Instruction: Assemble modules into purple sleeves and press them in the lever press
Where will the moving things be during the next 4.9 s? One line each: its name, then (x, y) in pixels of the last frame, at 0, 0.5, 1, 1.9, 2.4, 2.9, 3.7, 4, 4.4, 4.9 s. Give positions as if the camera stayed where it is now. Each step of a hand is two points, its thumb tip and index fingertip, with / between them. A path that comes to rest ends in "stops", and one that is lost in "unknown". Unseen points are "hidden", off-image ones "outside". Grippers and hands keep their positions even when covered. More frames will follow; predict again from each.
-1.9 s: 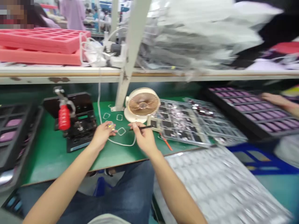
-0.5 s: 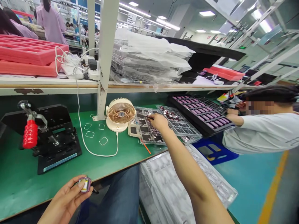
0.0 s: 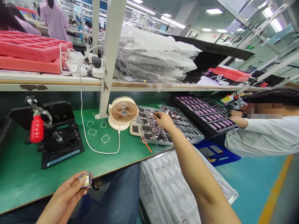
purple watch case with module: (86, 180) (85, 171) (75, 174) (81, 182) (90, 192) (106, 195) (93, 193) (77, 190) (74, 192) (75, 189)
purple back cover: hidden hidden hidden hidden hidden outside (143, 184) (83, 183) (76, 189) (78, 188)
black tweezers: (157, 116) (131, 155) (98, 175) (97, 182) (130, 210) outside (157, 195) (91, 202) (93, 207) (93, 209)
left hand: (87, 177)/(88, 172) (86, 167)/(87, 165) (76, 171)/(76, 167) (85, 180)/(84, 175) (93, 190)/(90, 180) (110, 189)/(105, 183) (89, 193)/(95, 179) (75, 196)/(77, 179) (71, 198)/(76, 181) (72, 199)/(75, 180)
right hand: (152, 116)/(154, 116) (121, 149)/(121, 148) (83, 177)/(84, 176) (84, 187)/(81, 173) (118, 189)/(116, 185) outside (147, 187)/(148, 186) (85, 187)/(82, 187) (82, 198)/(79, 190) (84, 196)/(77, 190)

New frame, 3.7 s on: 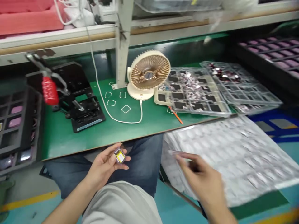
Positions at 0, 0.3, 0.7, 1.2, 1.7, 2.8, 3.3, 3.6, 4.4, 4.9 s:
purple watch case with module: (120, 156) (105, 152) (102, 153) (103, 151) (102, 152) (102, 151) (99, 156) (84, 136) (64, 143) (84, 116)
purple back cover: (173, 153) (110, 147) (104, 151) (106, 150) (103, 151) (103, 150) (100, 155) (84, 136) (64, 143) hidden
closed purple watch case: hidden hidden hidden hidden hidden hidden hidden hidden (82, 114) (95, 117)
black tweezers: (192, 166) (119, 162) (121, 166) (121, 168) (117, 172) (118, 155) (113, 147) (105, 123) stops
left hand: (116, 155)/(121, 145) (104, 156)/(104, 143) (100, 157)/(103, 145) (102, 158)/(102, 144) (101, 158)/(101, 144) (101, 152)/(99, 141) (97, 154)/(99, 152) (82, 137)/(87, 133) (64, 145)/(63, 139) (82, 121)/(87, 113)
right hand: (178, 157)/(180, 156) (112, 150)/(109, 150) (110, 158)/(107, 152) (112, 157)/(105, 152) (113, 158)/(103, 153) (105, 152)/(109, 159) (101, 148)/(105, 159) (88, 123)/(87, 118) (89, 119)/(85, 116) (97, 121)/(92, 114)

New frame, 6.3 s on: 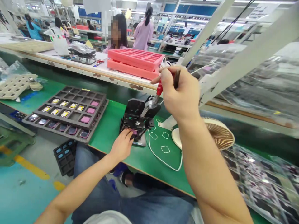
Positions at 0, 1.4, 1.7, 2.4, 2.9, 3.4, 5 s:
black watch case with module: (81, 108) (104, 131) (130, 155) (131, 160) (135, 158) (132, 156) hidden
black tweezers: (177, 79) (162, 164) (154, 170) (154, 178) (154, 182) (178, 151) hidden
red-handled press lever: (161, 85) (151, 118) stops
white square liner ring: hidden (104, 132) (130, 155) (132, 158) (137, 156) (163, 138) hidden
left hand: (131, 141)/(134, 134) (107, 128)/(108, 126) (134, 152)/(133, 149) (138, 162)/(137, 153) (141, 160)/(138, 152) (136, 154)/(134, 150) unknown
right hand: (163, 73)/(158, 73) (151, 159)/(148, 158) (140, 163)/(140, 158) (139, 168)/(137, 163) (139, 169)/(139, 164) (167, 142)/(166, 140) unknown

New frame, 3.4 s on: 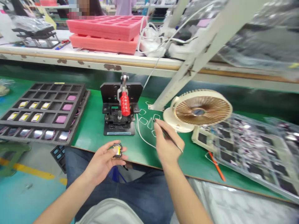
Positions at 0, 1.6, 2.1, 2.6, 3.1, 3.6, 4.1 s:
black watch case with module: (117, 150) hidden hidden (127, 144) (124, 145) (126, 151) (125, 153)
black back cover: hidden hidden hidden outside (128, 148) (130, 153) (125, 156)
black tweezers: (167, 135) hidden hidden hidden (140, 164) (148, 169) (145, 180)
white square liner ring: (150, 124) hidden hidden hidden (144, 110) stops

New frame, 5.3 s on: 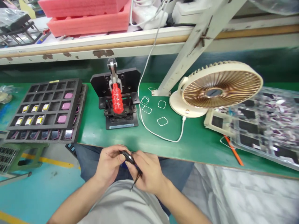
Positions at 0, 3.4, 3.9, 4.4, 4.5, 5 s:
black watch case with module: (128, 157) hidden hidden (156, 163) (155, 164) (139, 166)
black back cover: (128, 157) hidden hidden (155, 162) (154, 163) (140, 166)
black tweezers: (136, 179) outside outside outside (217, 194) (152, 184)
right hand: (129, 162)/(129, 163) outside outside (249, 165)/(236, 160) (208, 173)/(196, 167) (151, 169)/(143, 167)

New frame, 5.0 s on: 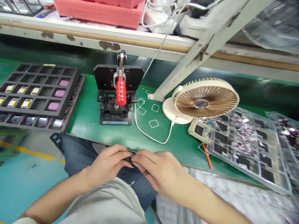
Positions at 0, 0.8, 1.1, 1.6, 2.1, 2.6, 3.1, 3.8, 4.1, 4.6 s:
purple watch case with module: hidden hidden hidden (111, 112) (120, 113) (78, 114) (43, 92) (46, 92) stops
purple back cover: hidden hidden hidden (111, 112) (120, 113) (78, 113) (43, 92) (46, 92) stops
black watch case with module: (129, 160) (113, 150) (114, 127) (95, 128) (105, 115) hidden hidden (111, 113) stops
black back cover: (129, 160) (115, 149) (116, 126) (98, 127) hidden hidden hidden hidden hidden hidden
black tweezers: (139, 177) (152, 146) (120, 122) (119, 135) (125, 121) (83, 121) (43, 94) outside (126, 124) (129, 134)
red-handled press lever: (121, 91) (121, 91) (121, 96) (122, 29) (122, 29) (122, 29) (122, 29) outside (120, 89) (124, 91)
left hand: (128, 161)/(135, 156) (117, 150)/(119, 142) (118, 129)/(120, 126) (101, 128)/(103, 124) (105, 119)/(111, 114) (118, 119)/(121, 113) (116, 120)/(120, 112) (90, 138)/(98, 133) (54, 137)/(61, 131) (39, 88)/(35, 86)
right hand: (140, 163)/(133, 161) (141, 135)/(136, 141) (116, 109)/(112, 91) (117, 117)/(114, 116) (120, 116)/(119, 110) (71, 118)/(70, 110) (38, 96)/(42, 98) (111, 28)/outside (119, 104)/(111, 90) unknown

